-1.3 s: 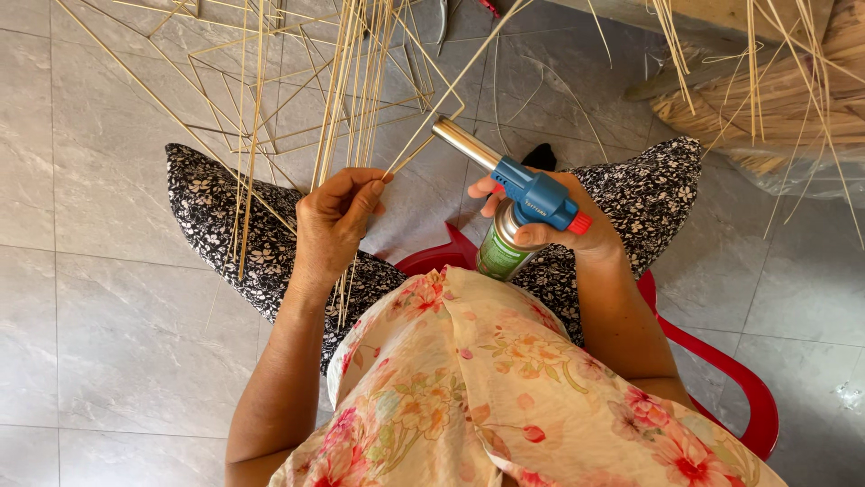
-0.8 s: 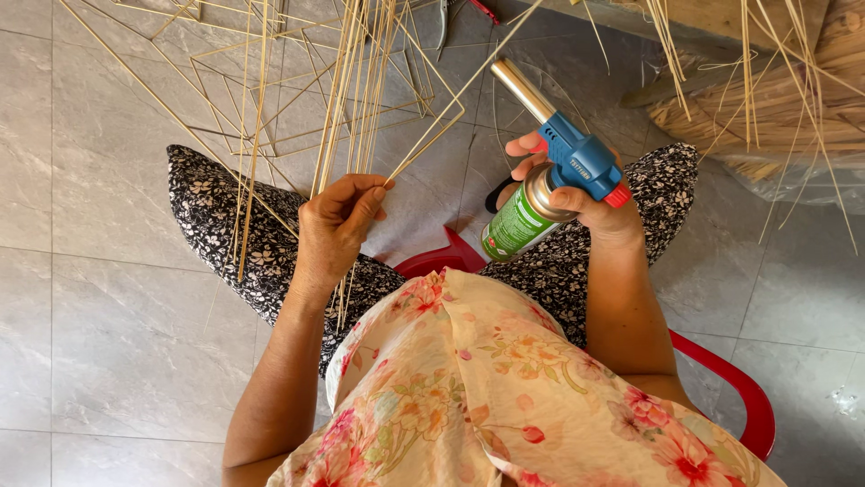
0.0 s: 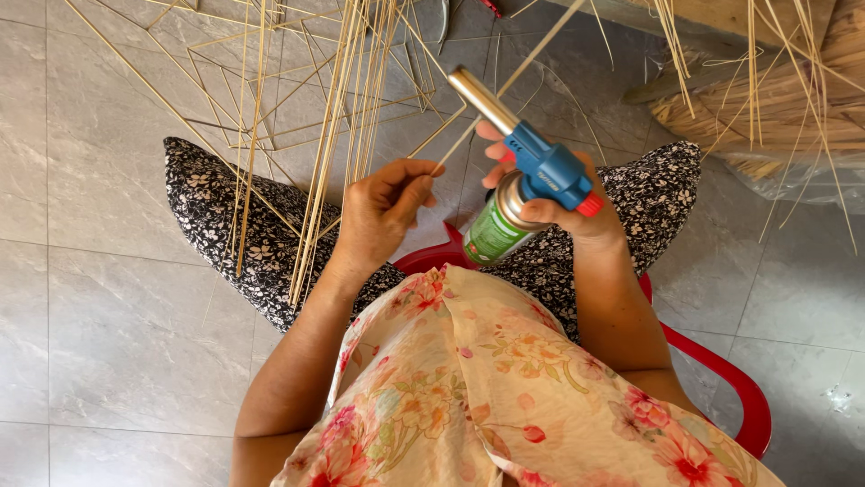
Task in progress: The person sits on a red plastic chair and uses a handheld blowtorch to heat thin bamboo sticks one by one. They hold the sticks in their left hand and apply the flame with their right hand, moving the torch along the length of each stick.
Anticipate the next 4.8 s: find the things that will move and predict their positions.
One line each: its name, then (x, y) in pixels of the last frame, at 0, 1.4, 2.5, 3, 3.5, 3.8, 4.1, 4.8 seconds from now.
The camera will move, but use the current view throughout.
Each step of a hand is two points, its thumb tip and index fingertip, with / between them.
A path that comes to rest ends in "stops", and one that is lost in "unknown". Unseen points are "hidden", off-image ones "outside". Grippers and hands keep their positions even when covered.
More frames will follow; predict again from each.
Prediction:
blue blowtorch with green gas canister: (527, 187) (538, 193) (498, 176) (527, 176) (520, 210) (541, 184) (520, 213) (497, 180)
thin bamboo stick: (511, 81) (460, 71) (521, 80) (466, 84) (457, 75) (465, 74) (460, 76) (508, 77)
left hand: (428, 179)/(438, 168) (397, 171)/(405, 163) (438, 178)/(443, 171) (395, 183)/(402, 177) (395, 174)/(402, 168) (398, 177)/(405, 169) (398, 177)/(405, 170) (429, 178)/(438, 169)
right hand: (522, 213)/(500, 150) (535, 220)/(509, 163) (489, 203)/(469, 134) (524, 200)/(502, 137) (514, 241)/(486, 179) (540, 209)/(516, 152) (516, 246)/(488, 188) (494, 206)/(472, 138)

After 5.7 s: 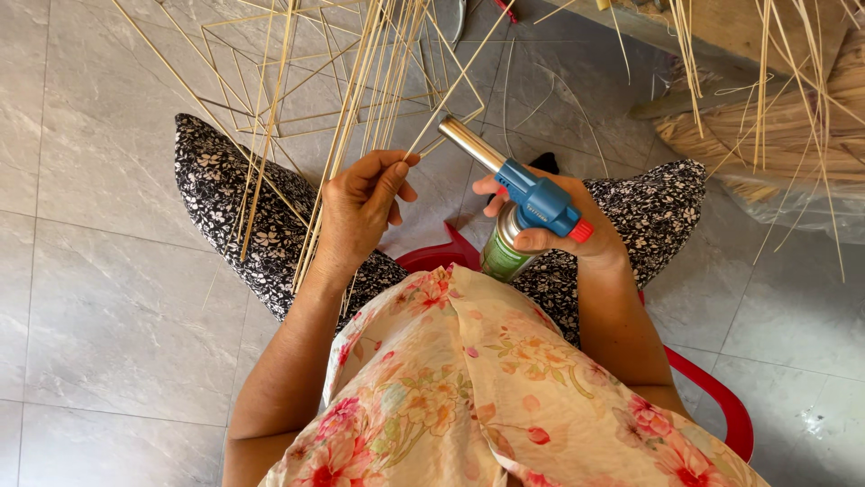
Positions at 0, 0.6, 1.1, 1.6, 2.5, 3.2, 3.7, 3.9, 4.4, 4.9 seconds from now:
blue blowtorch with green gas canister: (524, 215) (520, 216) (508, 186) (503, 183) (523, 213) (570, 150) (571, 156) (574, 149) (573, 167) (586, 175)
thin bamboo stick: (461, 76) (458, 79) (514, 82) (479, 80) (455, 72) (480, 70) (478, 72) (474, 74) (273, 64) (273, 84)
left hand: (404, 165)/(415, 160) (406, 166)/(417, 161) (444, 179)/(451, 174) (425, 175)/(427, 169) (412, 159)/(416, 157) (409, 177)/(416, 174) (400, 187)/(408, 183) (390, 195)/(398, 191) (247, 207)/(252, 198) (243, 236)/(240, 235)
right hand: (518, 246)/(492, 186) (517, 246)/(489, 187) (502, 214)/(483, 147) (494, 211)/(475, 141) (517, 243)/(494, 185) (568, 166)/(556, 107) (567, 175)/(554, 112) (578, 162)/(563, 101) (574, 178)/(559, 122) (582, 186)/(572, 133)

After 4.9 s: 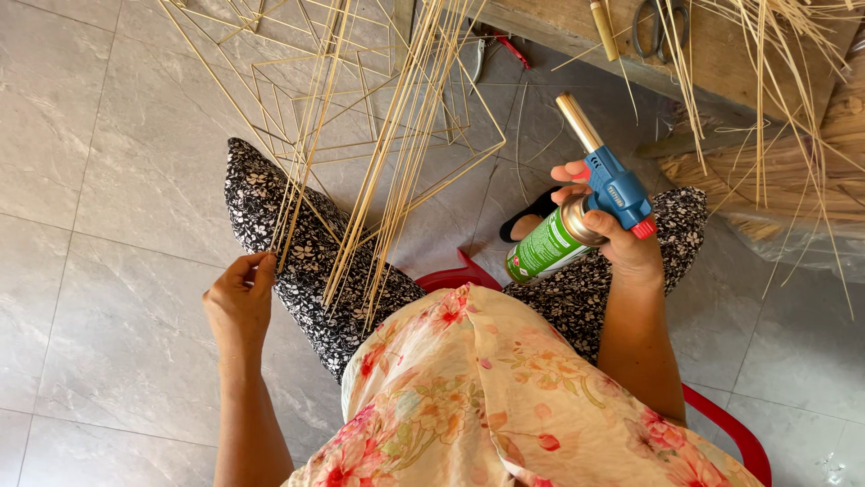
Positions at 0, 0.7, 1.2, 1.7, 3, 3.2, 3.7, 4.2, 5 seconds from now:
blue blowtorch with green gas canister: (591, 207) (594, 215) (587, 215) (589, 213) (534, 208) (571, 212) (677, 201) (676, 201) (665, 204)
thin bamboo stick: hidden (399, 86) (395, 80) (377, 95) (592, 135) (568, 117) (547, 119) stops
left hand: (270, 257)/(266, 256) (387, 131)/(378, 129) (369, 130)/(370, 128) (357, 138)/(356, 136) (433, 247)/(439, 232) (416, 229)/(421, 216) (388, 238)/(392, 224) stops
right hand: (587, 217)/(577, 169) (591, 226)/(581, 176) (582, 223)/(573, 174) (585, 221)/(574, 170) (523, 231)/(508, 163) (565, 239)/(551, 168) (682, 217)/(678, 149) (675, 217)/(664, 150) (667, 220)/(652, 159)

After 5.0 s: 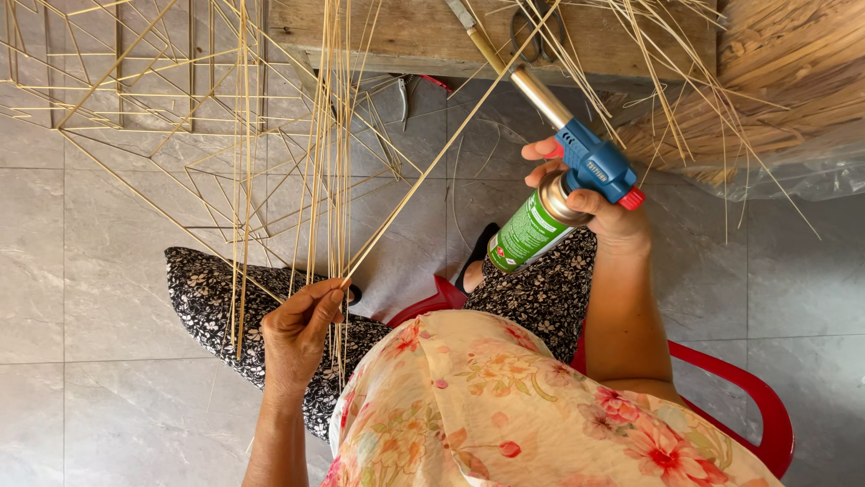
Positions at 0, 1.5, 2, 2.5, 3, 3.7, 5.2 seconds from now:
blue blowtorch with green gas canister: (570, 185) (581, 152) (524, 222) (536, 204) (505, 235) (481, 251) (470, 219)
thin bamboo stick: (451, 141) (448, 143) (436, 144) (432, 144) (431, 142) (412, 139) (427, 155)
left hand: (339, 296)/(341, 280) (338, 296)/(340, 282) (339, 285)/(341, 271) (337, 283)/(340, 271) (343, 273)/(344, 260) (348, 252)/(351, 240) (357, 279)/(362, 268)
right hand: (573, 201)/(549, 147) (583, 156)/(572, 109) (524, 248)/(495, 201) (537, 221)/(511, 171) (503, 262)/(475, 218) (479, 283)/(450, 238) (470, 245)/(442, 193)

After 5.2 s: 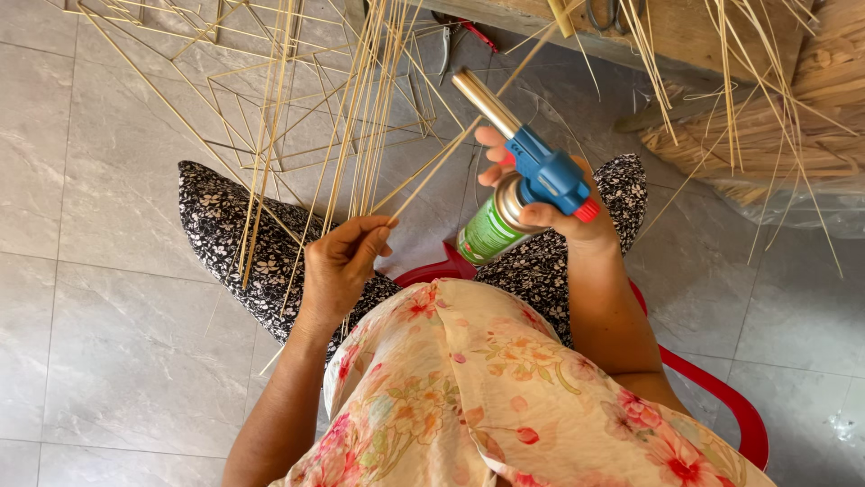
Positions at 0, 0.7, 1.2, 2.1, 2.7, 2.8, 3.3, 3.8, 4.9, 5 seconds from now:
blue blowtorch with green gas canister: (527, 191) (551, 198) (570, 179) (560, 184) (521, 180) (529, 175) (528, 227) (558, 192) (511, 175) (515, 176)
thin bamboo stick: (487, 114) (461, 101) (467, 100) (471, 101) (516, 114) (513, 114) (450, 96) (463, 97) (505, 107) (494, 107)
left hand: (384, 231)/(390, 221) (371, 218)/(377, 209) (375, 220)/(382, 209) (387, 209)/(393, 198) (403, 225)/(410, 213) (391, 225)/(397, 216) (371, 203)/(377, 194) (376, 206)/(381, 197) (400, 223)/(405, 211) (394, 222)/(399, 210)
right hand: (522, 218)/(502, 156) (551, 224)/(522, 166) (570, 195)/(549, 138) (559, 200)/(545, 140) (510, 198)/(496, 133) (521, 193)/(507, 128) (518, 259)/(491, 198) (556, 213)/(537, 151) (505, 198)/(482, 135) (509, 201)/(484, 134)

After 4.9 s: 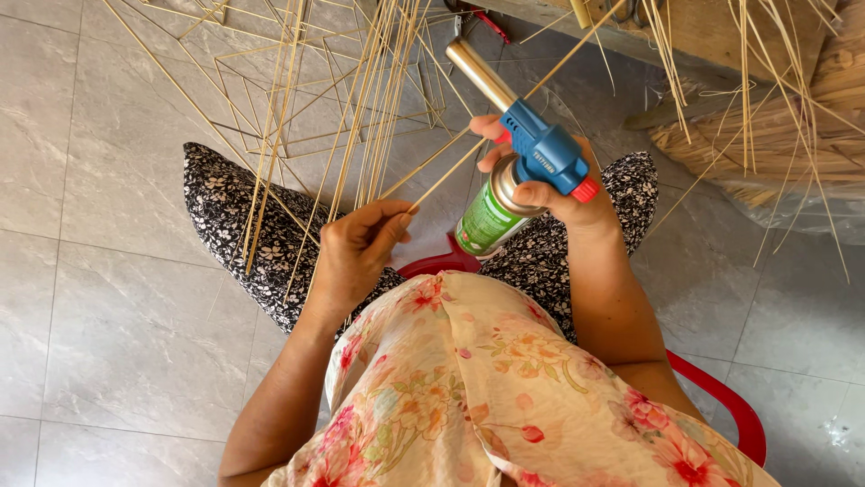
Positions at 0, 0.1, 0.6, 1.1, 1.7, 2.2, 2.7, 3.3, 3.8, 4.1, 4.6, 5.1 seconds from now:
blue blowtorch with green gas canister: (523, 173) (527, 175) (516, 233) (550, 195) (548, 182) (529, 150) (526, 224) (548, 202) (552, 194) (495, 212) (514, 189) (515, 240)
thin bamboo stick: (519, 103) (507, 102) (459, 87) (467, 86) (480, 90) (497, 102) (464, 89) (473, 87) (473, 88) (508, 94) (496, 91) (462, 85)
left hand: (406, 217)/(411, 205) (399, 216)/(405, 204) (388, 190)/(390, 177) (386, 195)/(391, 183) (410, 196)/(417, 181) (404, 206)/(413, 196) (387, 192)/(395, 184) (390, 194)/(399, 186) (401, 198)/(412, 184) (440, 205)/(452, 190) (417, 197)/(419, 189) (407, 179)/(409, 172)
right hand: (516, 196)/(494, 131) (520, 200)/(497, 130) (511, 268)/(480, 211) (548, 223)/(526, 158) (545, 202)/(532, 126) (525, 169)/(509, 98) (518, 254)/(495, 186) (538, 227)/(522, 166) (545, 220)/(532, 149) (485, 240)/(463, 167) (507, 216)/(486, 149) (509, 274)/(478, 215)

